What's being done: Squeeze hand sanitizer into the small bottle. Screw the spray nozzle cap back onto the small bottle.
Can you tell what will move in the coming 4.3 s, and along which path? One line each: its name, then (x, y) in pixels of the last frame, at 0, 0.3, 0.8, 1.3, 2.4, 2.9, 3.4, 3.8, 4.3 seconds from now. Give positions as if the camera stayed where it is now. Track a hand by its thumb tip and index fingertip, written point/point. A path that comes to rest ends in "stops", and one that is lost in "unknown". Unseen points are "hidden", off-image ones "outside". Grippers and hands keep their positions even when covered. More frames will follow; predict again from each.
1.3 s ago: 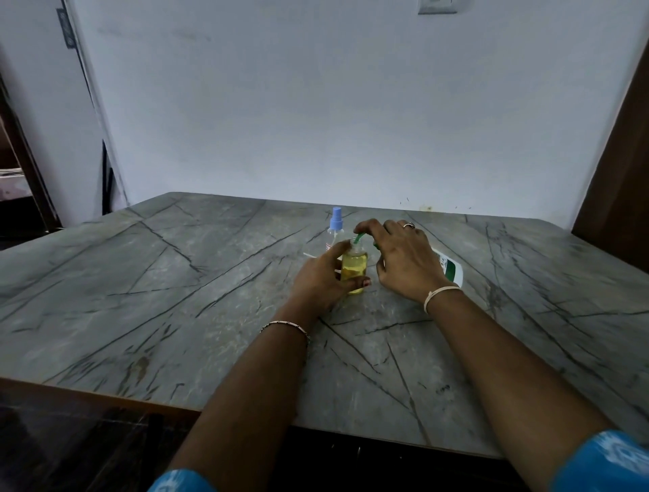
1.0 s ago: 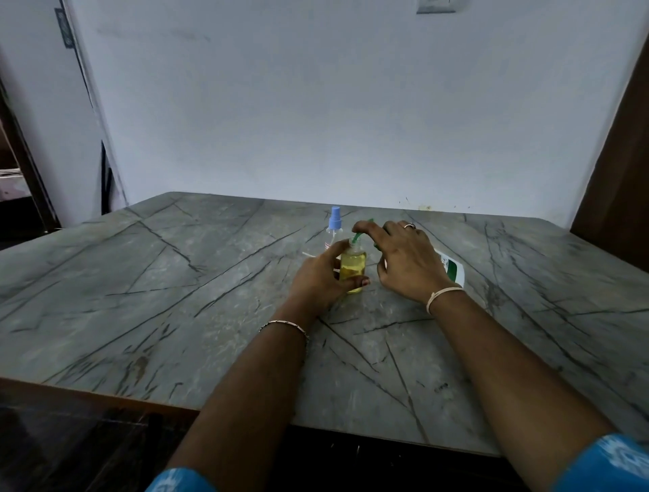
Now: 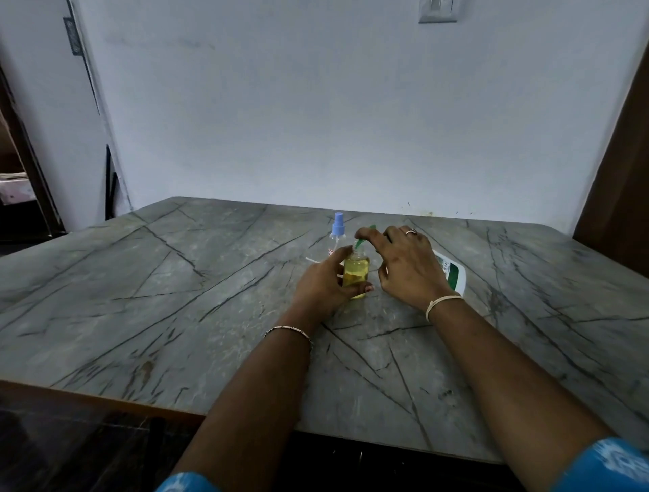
white sanitizer bottle with green pump: (442, 266) (442, 265) (441, 265) (442, 265) (443, 266) (443, 265) (447, 263) (431, 250) (450, 250)
right hand: (381, 265)/(362, 230) (380, 265)/(362, 231) (378, 262)/(362, 230) (381, 264)/(361, 229) (382, 263)/(362, 231) (380, 263)/(362, 230) (385, 255)/(373, 208) (405, 226)/(436, 185) (426, 224)/(472, 191)

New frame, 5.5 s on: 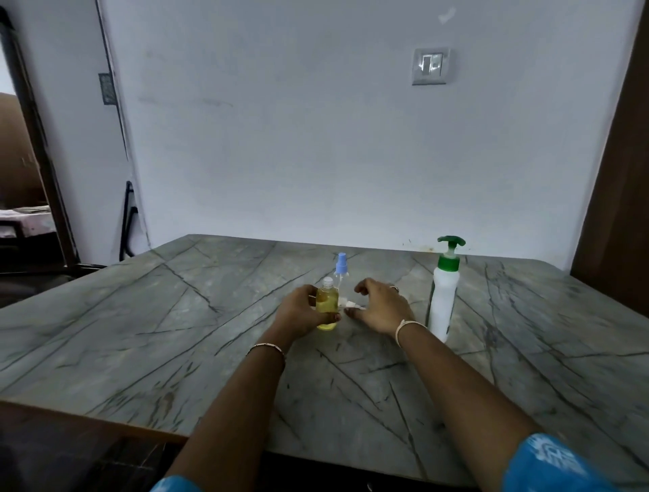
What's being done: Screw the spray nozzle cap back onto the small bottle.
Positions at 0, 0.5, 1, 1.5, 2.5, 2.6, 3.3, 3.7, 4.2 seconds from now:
small clear bottle of yellow liquid: (328, 302) (328, 303) (331, 303) (347, 311) stops
white spray nozzle cap with dip tube: (347, 303) (336, 302) (342, 269) (374, 253) (358, 263) (355, 265) (325, 295) stops
left hand: (341, 317)/(321, 296) (341, 318)/(324, 299) (342, 312)/(325, 293) (353, 321)/(345, 299) (351, 322)/(344, 297) (353, 322)/(344, 297) (352, 323)/(343, 299) (356, 321)/(347, 297) (356, 321)/(345, 293)
right hand: (346, 307)/(356, 288) (345, 306)/(349, 300) (357, 273)/(361, 263) (396, 240)/(391, 238) (379, 234)/(375, 238) (374, 237)/(372, 238) (344, 281)/(339, 277) (348, 286)/(338, 280) (337, 294)/(354, 285)

